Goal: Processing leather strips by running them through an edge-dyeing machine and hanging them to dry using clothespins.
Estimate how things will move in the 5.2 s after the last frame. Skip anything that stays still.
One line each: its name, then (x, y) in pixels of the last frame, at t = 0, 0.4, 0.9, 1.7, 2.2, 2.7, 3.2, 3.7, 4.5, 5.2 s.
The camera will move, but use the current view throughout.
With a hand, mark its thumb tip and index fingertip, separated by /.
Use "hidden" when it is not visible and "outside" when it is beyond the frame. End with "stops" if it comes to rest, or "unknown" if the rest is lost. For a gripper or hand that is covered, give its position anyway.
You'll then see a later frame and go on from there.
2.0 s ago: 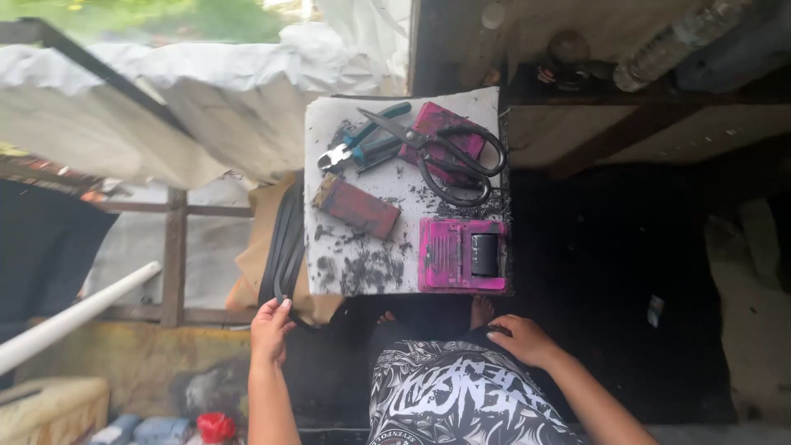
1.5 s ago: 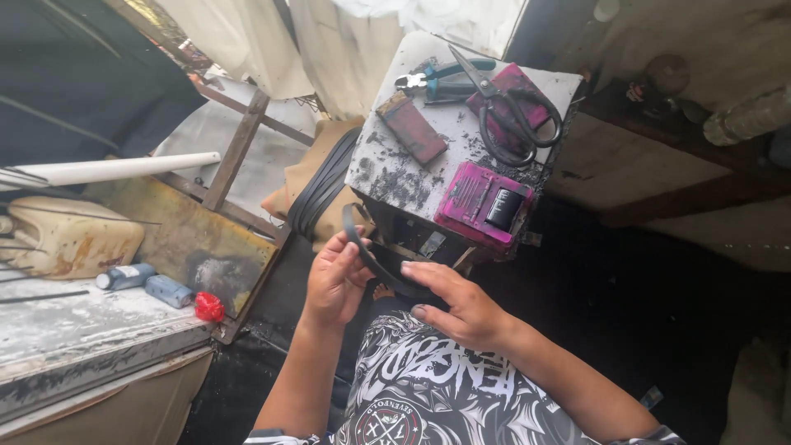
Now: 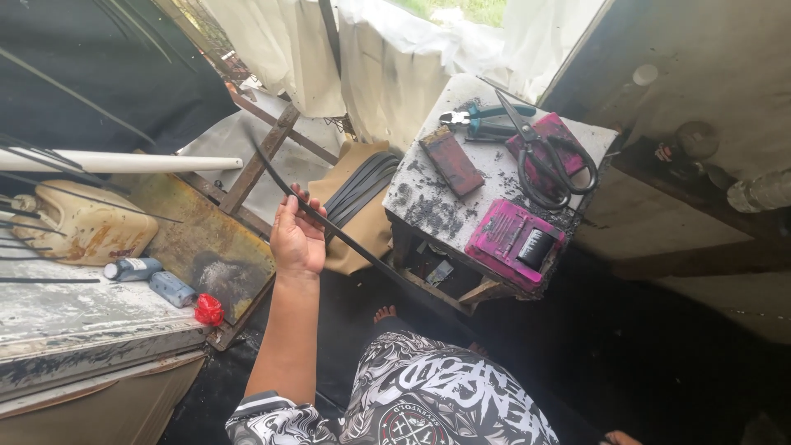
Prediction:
black leather strip: (371, 257) (363, 258) (440, 294) (494, 318) (524, 283) (509, 270) (467, 216) (484, 206) (456, 187) (422, 171)
reddish-brown rectangular block: (451, 162) (451, 162) (451, 162) (451, 162) (451, 162) (451, 162) (451, 162) (464, 168) (467, 138) (467, 138)
left hand: (291, 199)/(294, 186) (274, 199)/(276, 185) (368, 259)/(372, 237) (460, 321)/(474, 304) (471, 278)/(483, 266) (463, 265)/(474, 256) (415, 179)/(419, 169) (448, 183)/(474, 148) (417, 168)/(419, 157) (500, 222)/(504, 222)
right hand: (598, 426)/(595, 424) (602, 415)/(595, 406) (525, 388)/(515, 381) (546, 348)/(538, 330) (627, 291)/(572, 278) (582, 283)/(561, 269) (591, 264)/(581, 248) (592, 253)/(582, 246) (545, 239)/(536, 236) (536, 241)/(530, 239)

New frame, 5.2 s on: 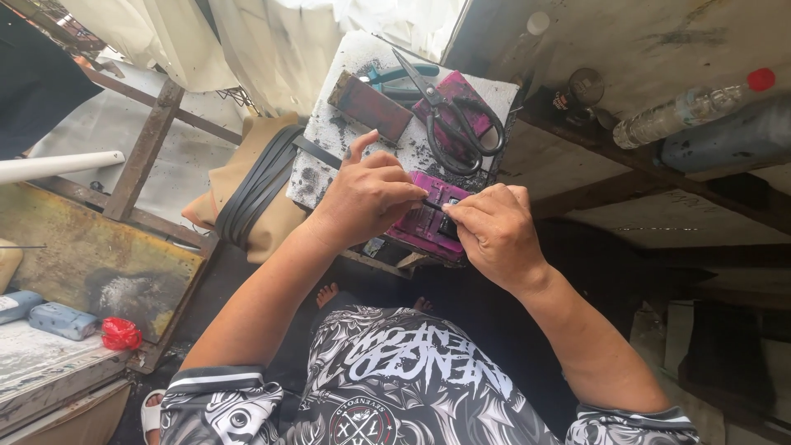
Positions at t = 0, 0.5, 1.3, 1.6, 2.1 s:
black leather strip: (324, 155) (325, 155) (463, 218) (481, 226) (507, 238)
left hand: (418, 199)/(422, 199) (424, 206)/(430, 205) (438, 212)/(445, 210) stops
right hand: (455, 215)/(449, 214) (464, 216)/(456, 217) (506, 231)/(497, 234) (529, 241)/(520, 245) (582, 267)/(575, 271)

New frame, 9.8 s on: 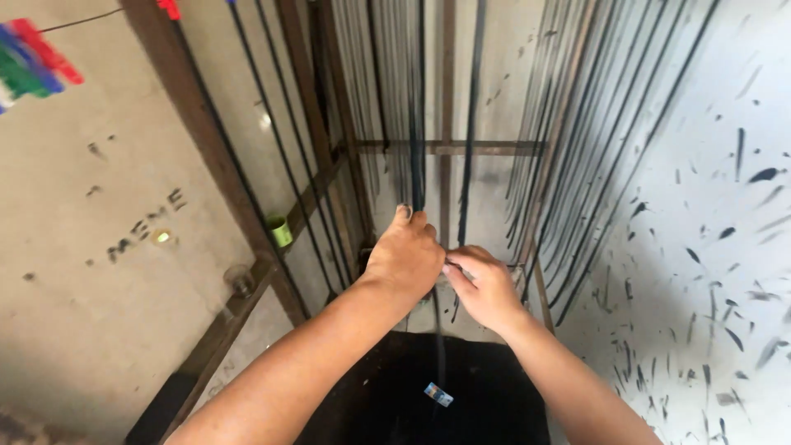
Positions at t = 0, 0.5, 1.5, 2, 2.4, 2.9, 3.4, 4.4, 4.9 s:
black leather strip: (440, 346) (428, 278) (468, 166) (493, 134) (503, 123) (522, 91) (516, 74) (508, 66) (503, 69)
left hand: (422, 257)/(419, 257) (435, 201)/(427, 202) outside outside outside outside outside outside outside
right hand: (445, 266)/(440, 258) (438, 212)/(439, 218) (486, 97)/(483, 97) (506, 57)/(505, 55) (511, 49)/(510, 42) (519, 13)/(520, 4) (510, 11)/(511, 3) (503, 6)/outside (503, 10)/(499, 0)

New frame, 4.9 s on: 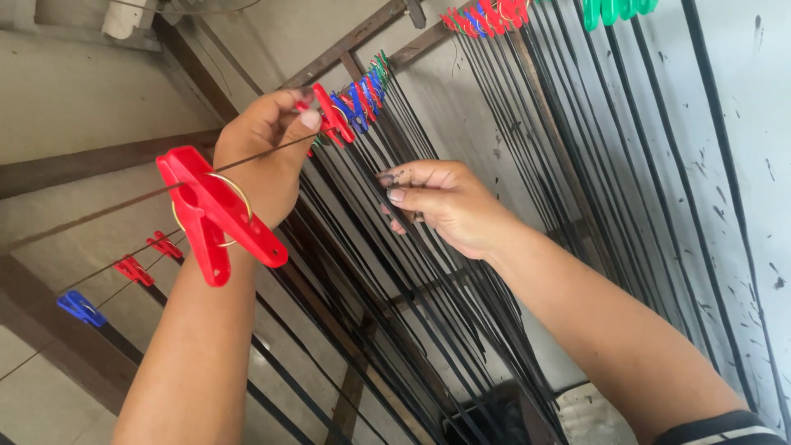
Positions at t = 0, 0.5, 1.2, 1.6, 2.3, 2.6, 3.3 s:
black leather strip: (433, 260) (426, 279) (434, 289) (439, 293) (441, 298) (450, 298) (463, 303)
left hand: (314, 114)/(317, 102) (311, 115)/(306, 104) (308, 118)/(306, 100) (308, 120)/(300, 100) (297, 124)/(290, 104) (256, 140)/(249, 115) (264, 371)/(254, 313)
right hand: (391, 197)/(381, 189) (433, 271)/(412, 266) (478, 339)/(451, 324) (484, 350)/(456, 345) (492, 352)/(465, 350) (496, 351)/(471, 339) (504, 346)/(476, 349)

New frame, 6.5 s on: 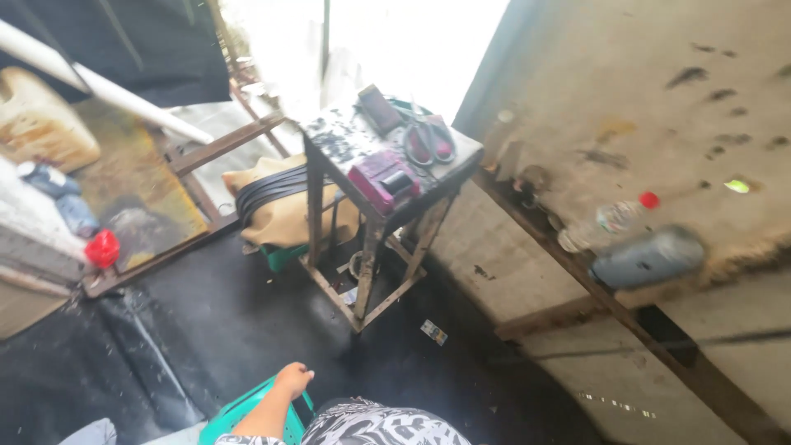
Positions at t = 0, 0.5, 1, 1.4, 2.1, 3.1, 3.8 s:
black leather strip: hidden hidden hidden (263, 182) (267, 170) (273, 198) (272, 166)
left hand: (316, 373)/(310, 374) (310, 372)/(302, 375) (276, 264)/(269, 264) (264, 186)/(259, 183) (258, 170)/(258, 171) (254, 180)/(263, 171) (258, 150)/(265, 150)

